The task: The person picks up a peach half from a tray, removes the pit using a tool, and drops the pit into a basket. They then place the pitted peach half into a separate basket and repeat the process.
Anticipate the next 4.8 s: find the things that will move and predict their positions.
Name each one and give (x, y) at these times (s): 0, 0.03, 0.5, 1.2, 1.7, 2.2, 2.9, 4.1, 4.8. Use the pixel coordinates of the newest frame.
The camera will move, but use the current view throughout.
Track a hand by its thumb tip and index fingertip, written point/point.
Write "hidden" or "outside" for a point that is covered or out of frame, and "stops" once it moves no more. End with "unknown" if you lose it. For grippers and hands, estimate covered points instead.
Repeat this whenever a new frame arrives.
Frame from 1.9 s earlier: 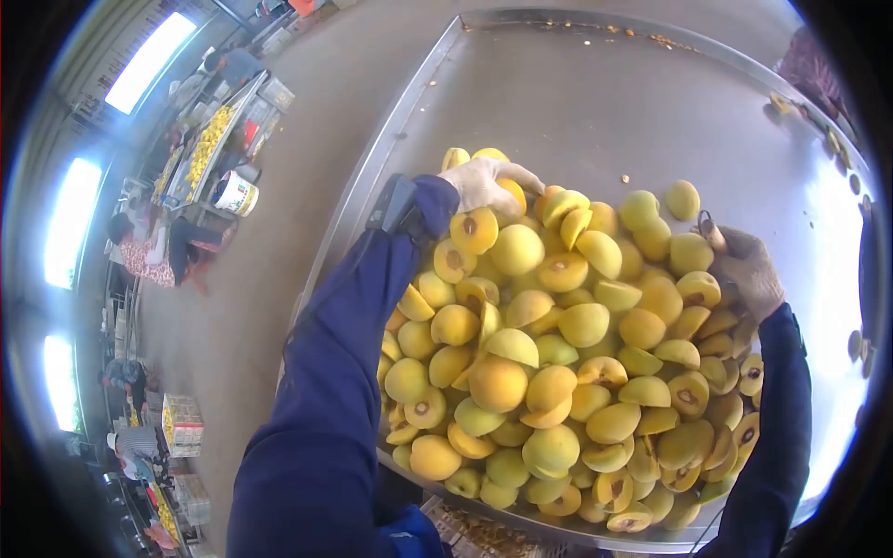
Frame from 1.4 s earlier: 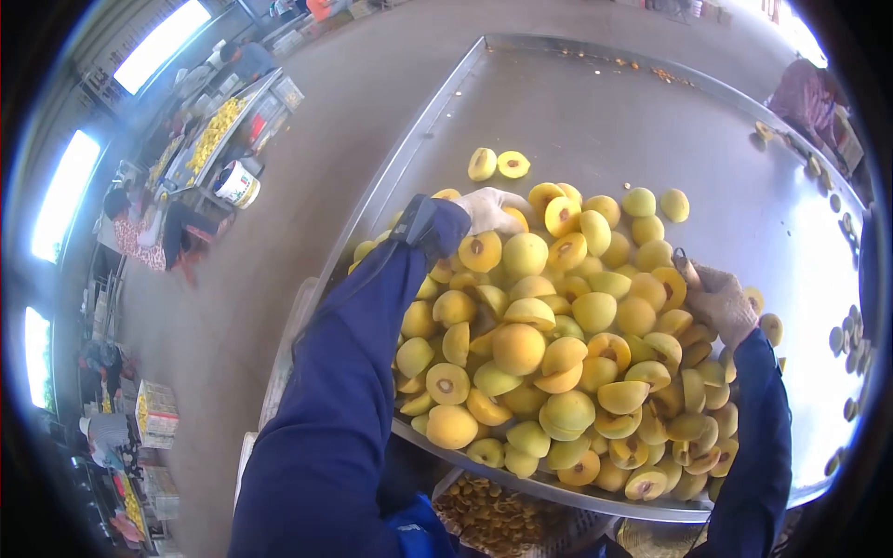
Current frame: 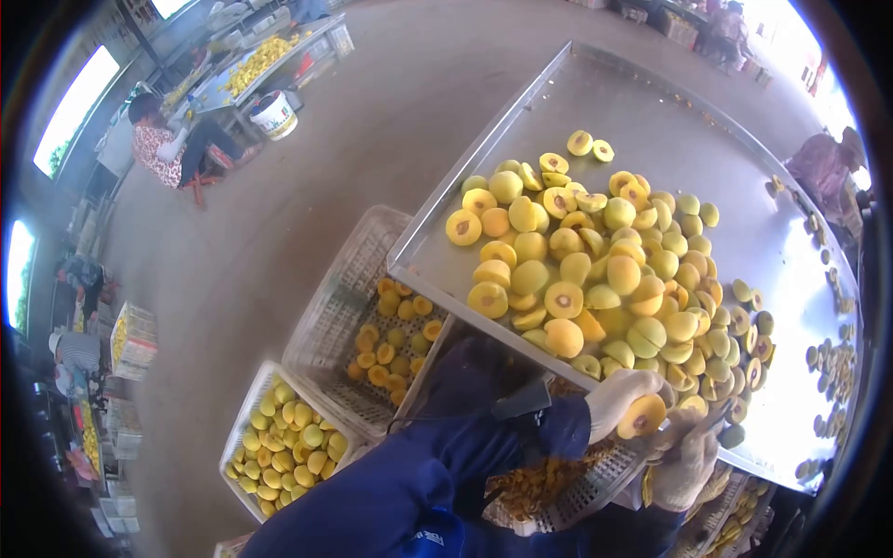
pitting tool with metal loop: (712, 417) (713, 412) (682, 462) (671, 456) (664, 452) (647, 461) hidden hidden (674, 488)
yellow peach half: (642, 416) (644, 414) (627, 420) (620, 438) (639, 415) hidden hidden hidden hidden
left hand: (654, 381)/(667, 399) (653, 381)/(667, 397) (633, 379)/(652, 404) (628, 409)/(643, 427) (633, 387)/(658, 393) (630, 430)/(644, 424) (592, 514)/(598, 503) (609, 515)/(617, 509) (603, 512)/(598, 509)
right hand: (702, 427)/(681, 417) (698, 428)/(677, 417) (682, 470)/(650, 449) (617, 460)/(616, 459) (660, 458)/(633, 455) (617, 467)/(606, 469) (634, 526)/(587, 557) (695, 492)/(677, 487) (669, 494)/(658, 469)

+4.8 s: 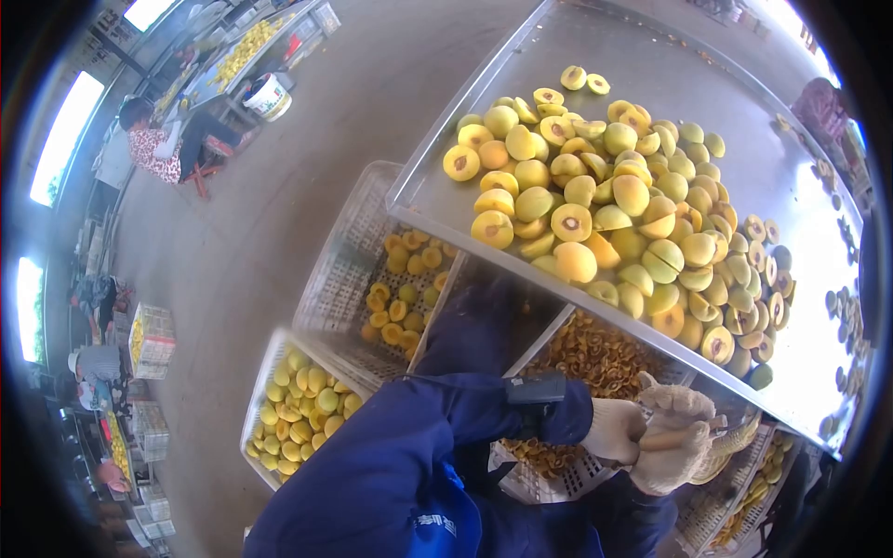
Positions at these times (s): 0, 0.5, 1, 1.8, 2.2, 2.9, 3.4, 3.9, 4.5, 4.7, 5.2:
pitting tool with metal loop: (712, 423) (712, 402) (702, 386) (662, 405) (648, 417) (649, 386) (631, 385) (647, 375) (643, 376) (640, 376) (652, 385)
yellow peach half: hidden hidden (614, 468) hidden hidden (646, 360) (655, 351) (655, 354) (656, 361) (657, 363) (650, 370)
left hand: (634, 457)/(628, 455) (638, 465)/(635, 460) (642, 461)/(633, 467) (636, 410)/(644, 403) (629, 423)/(649, 414) (653, 324)/(671, 338) (655, 322)/(675, 321) (656, 327)/(673, 327) (653, 339)/(669, 330) (656, 344)/(671, 334) (676, 342)/(671, 362)
right hand: (707, 430)/(692, 401) (689, 383)/(699, 362) (685, 378)/(711, 351) (655, 416)/(622, 414) (650, 426)/(622, 424) (653, 390)/(633, 402) (629, 401)/(630, 393) (632, 391)/(643, 386) (620, 392)/(625, 395) (619, 394)/(621, 392) (653, 393)/(614, 417)

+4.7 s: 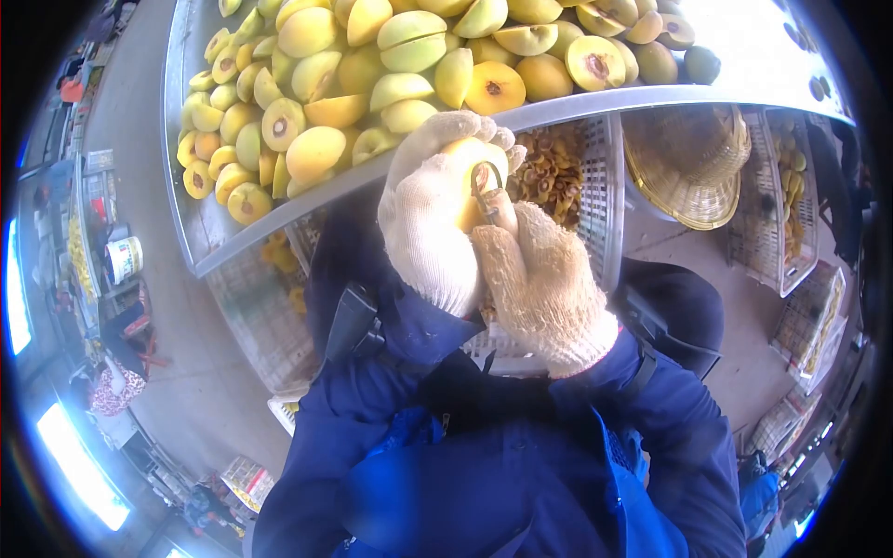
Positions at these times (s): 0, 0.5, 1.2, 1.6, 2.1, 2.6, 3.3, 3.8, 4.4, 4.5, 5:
pitting tool with metal loop: (493, 199) (500, 212) (482, 211) (502, 215) (490, 218) (492, 216) (466, 296) (497, 244) (482, 255) (494, 223) (503, 178)
yellow peach half: (474, 179) (477, 194) (483, 187) (490, 191) (491, 196) (493, 201) (475, 204) (252, 305) hidden hidden hidden
yellow peach half: hidden hidden hidden hidden hidden hidden hidden hidden (286, 226) (371, 216) (466, 153)
peach pit: (480, 179) (475, 201) (478, 197) hidden hidden hidden (445, 277) hidden hidden hidden hidden
left hand: (433, 163)/(464, 120) (472, 127)/(509, 152) (468, 127)/(499, 149) (475, 137)/(509, 157) (489, 150)/(513, 167) (490, 149)/(519, 165) (428, 145)/(489, 146) (228, 280)/(228, 254) (259, 248)/(274, 178) (339, 238)/(378, 115) (410, 132)/(467, 79)
right hand: (479, 250)/(484, 242) (507, 227)/(486, 294) (487, 224)/(476, 281) (500, 225)/(480, 297) (499, 220)/(478, 299) (501, 229)/(469, 280) (503, 307)/(464, 329) (511, 264)/(493, 309) (481, 298)/(462, 307) (486, 275)/(470, 274) (483, 237)/(481, 206)

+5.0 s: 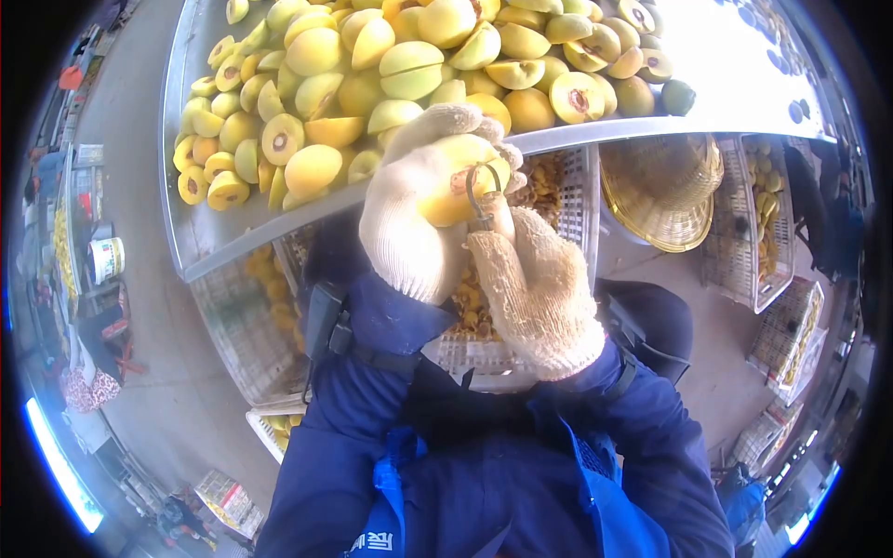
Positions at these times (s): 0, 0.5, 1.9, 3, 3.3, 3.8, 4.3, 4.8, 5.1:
pitting tool with metal loop: (490, 202) (471, 218) (481, 223) (472, 265) hidden hidden hidden (468, 282) (475, 279)
yellow peach half: (460, 179) (468, 191) (481, 204) (485, 238) (487, 261) (468, 263) (450, 265) (481, 259) (472, 264)
left hand: (415, 158)/(464, 113) (422, 170)/(464, 142) (455, 176)/(498, 173) (462, 229)/(492, 229) (453, 252)/(493, 253) (467, 237)/(483, 242) (467, 252)/(494, 249) (465, 244)/(491, 248) (449, 247)/(483, 248)
right hand: (470, 254)/(469, 226) (453, 272)/(461, 259) (490, 254)/(462, 285) (474, 279)/(466, 320) (494, 272)/(459, 293) (473, 293)/(462, 333) (495, 280)/(462, 282) (472, 301)/(468, 340) (473, 288)/(452, 321)

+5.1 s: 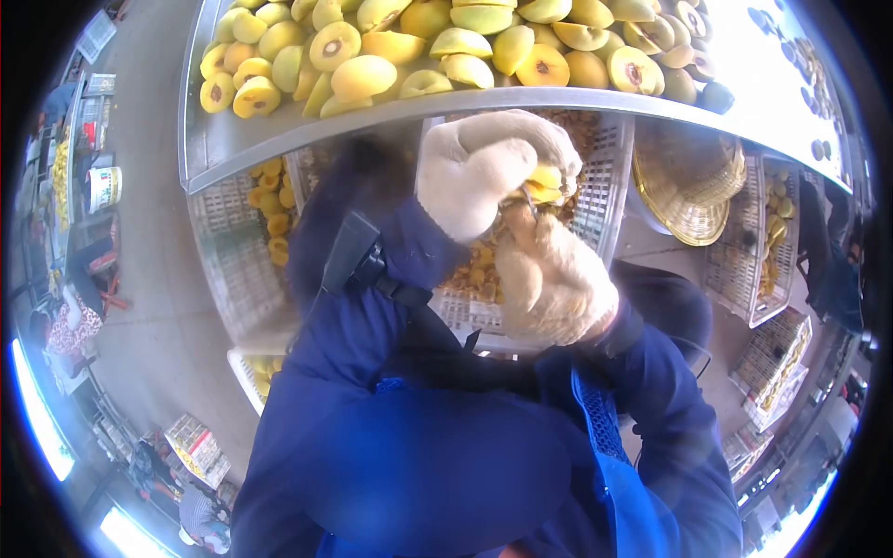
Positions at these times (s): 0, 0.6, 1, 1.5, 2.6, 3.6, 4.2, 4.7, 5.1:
pitting tool with metal loop: (530, 206) (489, 225) (494, 189) (508, 153) (495, 154) (480, 185) (494, 139) (497, 135) (503, 131)
orange-yellow peach half: (363, 77) (363, 77) (374, 69) (460, 89) (493, 129) hidden hidden hidden hidden
yellow-green peach half: (345, 106) (345, 106) (345, 106) (345, 106) (345, 106) hidden (484, 89) (496, 108) (504, 106)
peach pit: hidden hidden hidden hidden hidden hidden (480, 95) (489, 115) (499, 114)
left hand: (523, 159)/(556, 168) (303, 97)/(278, 66) (386, 70)/(365, 26) (394, 39)/(480, 36) (470, 97)/(510, 96) (358, 102)/(342, 81) (443, 28)/(501, 40) (458, 58)/(499, 62) (466, 65)/(502, 69)
right hand: (526, 216)/(498, 249) (500, 235)/(490, 285) (502, 209)/(488, 243) (507, 199)/(502, 161) (516, 159)/(487, 220) (489, 201)/(478, 242) (491, 178)/(489, 156) (488, 187)/(481, 137) (490, 170)/(487, 119)

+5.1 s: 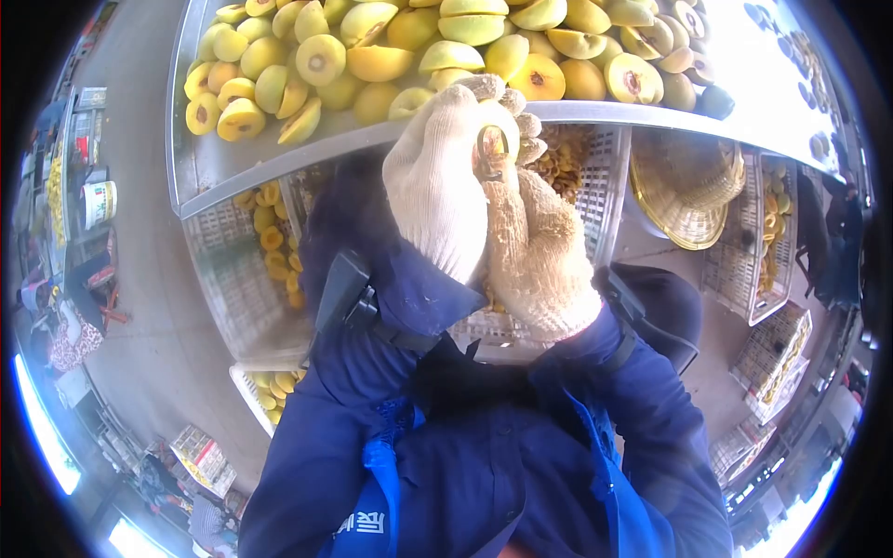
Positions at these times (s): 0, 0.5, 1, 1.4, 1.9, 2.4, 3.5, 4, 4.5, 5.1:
pitting tool with metal loop: (495, 158) (501, 167) (513, 192) (509, 243) (472, 206) (453, 180) (469, 166) (497, 194) (493, 229) (472, 225)
yellow-green peach half: (497, 134) (509, 141) (505, 162) (436, 148) hidden hidden hidden hidden hidden hidden
yellow peach half: (300, 121) (300, 121) (300, 121) (300, 121) (344, 122) (404, 126) (458, 144) (489, 160) (496, 165) hidden
peach pit: (491, 142) (497, 178) (501, 208) (504, 229) hidden hidden hidden hidden hidden hidden
left hand: (454, 91)/(493, 91) (478, 103)/(503, 102) (468, 71)/(525, 128) (378, 77)/(467, 81) (306, 116)/(273, 116) (360, 110)/(371, 81) (456, 134)/(458, 126) (451, 146)/(513, 102) (467, 166)/(506, 122) (241, 113)/(225, 112)
right hand: (483, 200)/(479, 145) (489, 197)/(474, 174) (537, 189)/(496, 211) (527, 258)/(517, 303) (471, 227)/(475, 239) (455, 228)/(439, 206) (470, 222)/(452, 169) (507, 172)/(465, 209) (525, 213)/(493, 238) (475, 233)/(469, 263)

